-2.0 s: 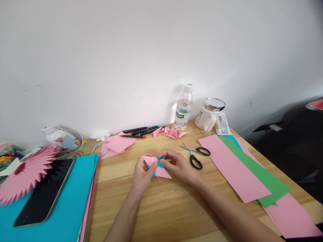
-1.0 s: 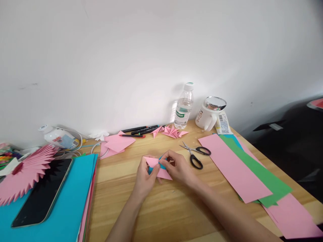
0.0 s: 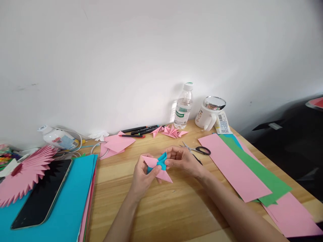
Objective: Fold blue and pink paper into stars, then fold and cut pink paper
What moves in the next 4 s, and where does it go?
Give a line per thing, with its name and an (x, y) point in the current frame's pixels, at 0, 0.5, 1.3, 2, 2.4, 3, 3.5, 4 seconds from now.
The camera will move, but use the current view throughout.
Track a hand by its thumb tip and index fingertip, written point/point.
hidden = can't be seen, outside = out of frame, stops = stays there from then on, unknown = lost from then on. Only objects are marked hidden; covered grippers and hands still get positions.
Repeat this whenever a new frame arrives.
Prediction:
pink and blue origami star: (157, 167) (157, 167) (158, 157) (153, 160) (152, 161) (151, 162) (152, 158) (154, 160)
left hand: (162, 167)/(152, 161) (164, 168)/(152, 160) (155, 159)/(153, 158) (159, 163)/(149, 153) (159, 162)/(149, 157) (155, 159)/(147, 157) (155, 158)/(139, 148) (156, 161)/(153, 167)
right hand: (166, 164)/(164, 156) (164, 162)/(162, 156) (165, 155)/(167, 153) (161, 164)/(168, 161) (160, 163)/(168, 163) (158, 162)/(165, 164) (159, 159)/(159, 167) (162, 161)/(169, 171)

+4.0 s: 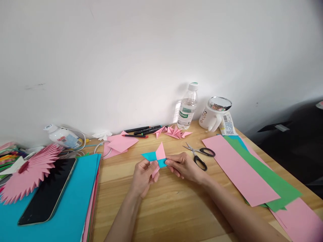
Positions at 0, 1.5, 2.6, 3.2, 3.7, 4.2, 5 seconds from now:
left hand: (160, 161)/(157, 167) (159, 160)/(156, 172) (158, 159)/(160, 167) (162, 162)/(158, 170) (162, 163)/(157, 173) (163, 165)/(156, 174) (162, 163)/(158, 172)
right hand: (166, 161)/(172, 172) (162, 168)/(164, 174) (163, 161)/(169, 168) (163, 162)/(169, 176) (164, 161)/(174, 171) (166, 160)/(176, 169) (163, 165)/(165, 175)

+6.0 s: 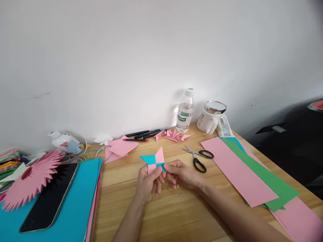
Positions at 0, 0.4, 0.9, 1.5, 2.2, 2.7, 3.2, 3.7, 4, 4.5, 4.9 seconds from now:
pink and blue origami star: (155, 163) (152, 161) (153, 162) (157, 164) (156, 162) (158, 157) (160, 164) (164, 167) (165, 167) (162, 169) (162, 170)
left hand: (162, 167)/(161, 178) (159, 163)/(160, 172) (160, 163)/(158, 175) (163, 167)/(162, 175) (154, 161)/(158, 175) (159, 163)/(156, 173) (158, 161)/(160, 165) (162, 167)/(162, 172) (164, 168)/(164, 170) (163, 167)/(166, 165) (166, 170)/(165, 173)
right hand: (165, 165)/(165, 180) (164, 166)/(163, 169) (164, 168)/(169, 176) (164, 163)/(170, 173) (163, 164)/(165, 176) (161, 167)/(163, 174) (168, 161)/(164, 159) (165, 162)/(168, 165) (165, 163)/(174, 168) (169, 160)/(164, 163) (167, 159)/(169, 170)

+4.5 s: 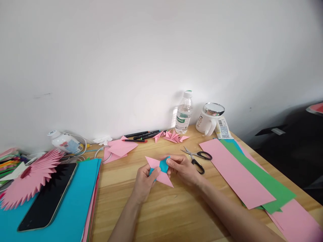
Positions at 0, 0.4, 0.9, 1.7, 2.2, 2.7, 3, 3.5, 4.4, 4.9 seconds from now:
pink and blue origami star: (159, 169) (160, 171) (161, 170) (155, 173) (160, 178) (157, 167) (157, 163) (157, 162) (162, 157) (161, 156)
left hand: (161, 168)/(164, 166) (164, 170)/(163, 174) (149, 161)/(160, 175) (149, 161)/(149, 173) (158, 165)/(156, 177) (146, 161)/(152, 168) (158, 166)/(159, 167) (157, 165)/(156, 175) (162, 172)/(162, 182) (161, 169)/(157, 182)
right hand: (167, 161)/(162, 164) (165, 160)/(167, 171) (165, 159)/(167, 166) (158, 178)/(161, 177) (159, 188)/(159, 186) (160, 171)/(165, 174) (163, 163)/(165, 168) (166, 156)/(169, 168) (166, 154)/(171, 169) (168, 154)/(170, 167)

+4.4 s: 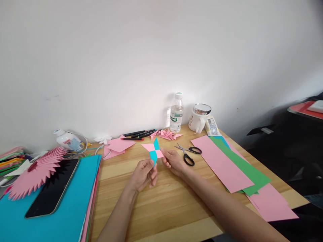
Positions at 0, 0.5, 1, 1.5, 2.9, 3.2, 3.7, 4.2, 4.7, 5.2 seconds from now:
pink and blue origami star: (155, 150) (155, 149) (155, 150) (152, 156) (158, 153) (161, 137) (146, 153) (150, 156) (147, 161) (150, 151)
left hand: (155, 161)/(155, 171) (153, 158)/(151, 171) (156, 159)/(153, 171) (153, 156)/(155, 167) (149, 156)/(144, 147) (141, 151)/(144, 153) (146, 154)/(145, 153) (141, 153)/(141, 149) (141, 153)/(136, 156) (150, 156)/(149, 160)
right hand: (159, 147)/(164, 160) (161, 147)/(163, 159) (158, 153)/(165, 157) (155, 159)/(161, 163) (163, 146)/(166, 156) (165, 145)/(162, 145) (154, 158)/(158, 165) (155, 158)/(160, 164) (153, 164)/(161, 170) (155, 155)/(159, 163)

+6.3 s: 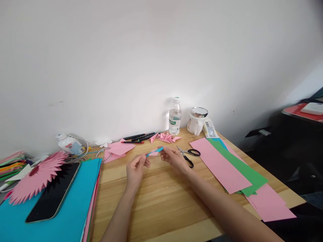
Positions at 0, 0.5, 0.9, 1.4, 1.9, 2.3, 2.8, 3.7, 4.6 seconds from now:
pink and blue origami star: (154, 153) (153, 155) (148, 185) (145, 177) (148, 155) (163, 144) (150, 184) (155, 168) (149, 161)
left hand: (146, 156)/(149, 155) (145, 156)/(146, 153) (119, 154)/(129, 153) (138, 153)/(143, 155) (120, 153)/(129, 149) (121, 154)/(132, 149) (122, 155)/(132, 151) (127, 155)/(134, 153) (141, 154)/(144, 158)
right hand: (164, 147)/(160, 154) (161, 150)/(162, 158) (158, 165)/(164, 174) (145, 181)/(148, 181) (156, 165)/(161, 173) (174, 151)/(178, 171) (157, 201)/(155, 180) (168, 167)/(165, 167) (154, 167)/(160, 168)

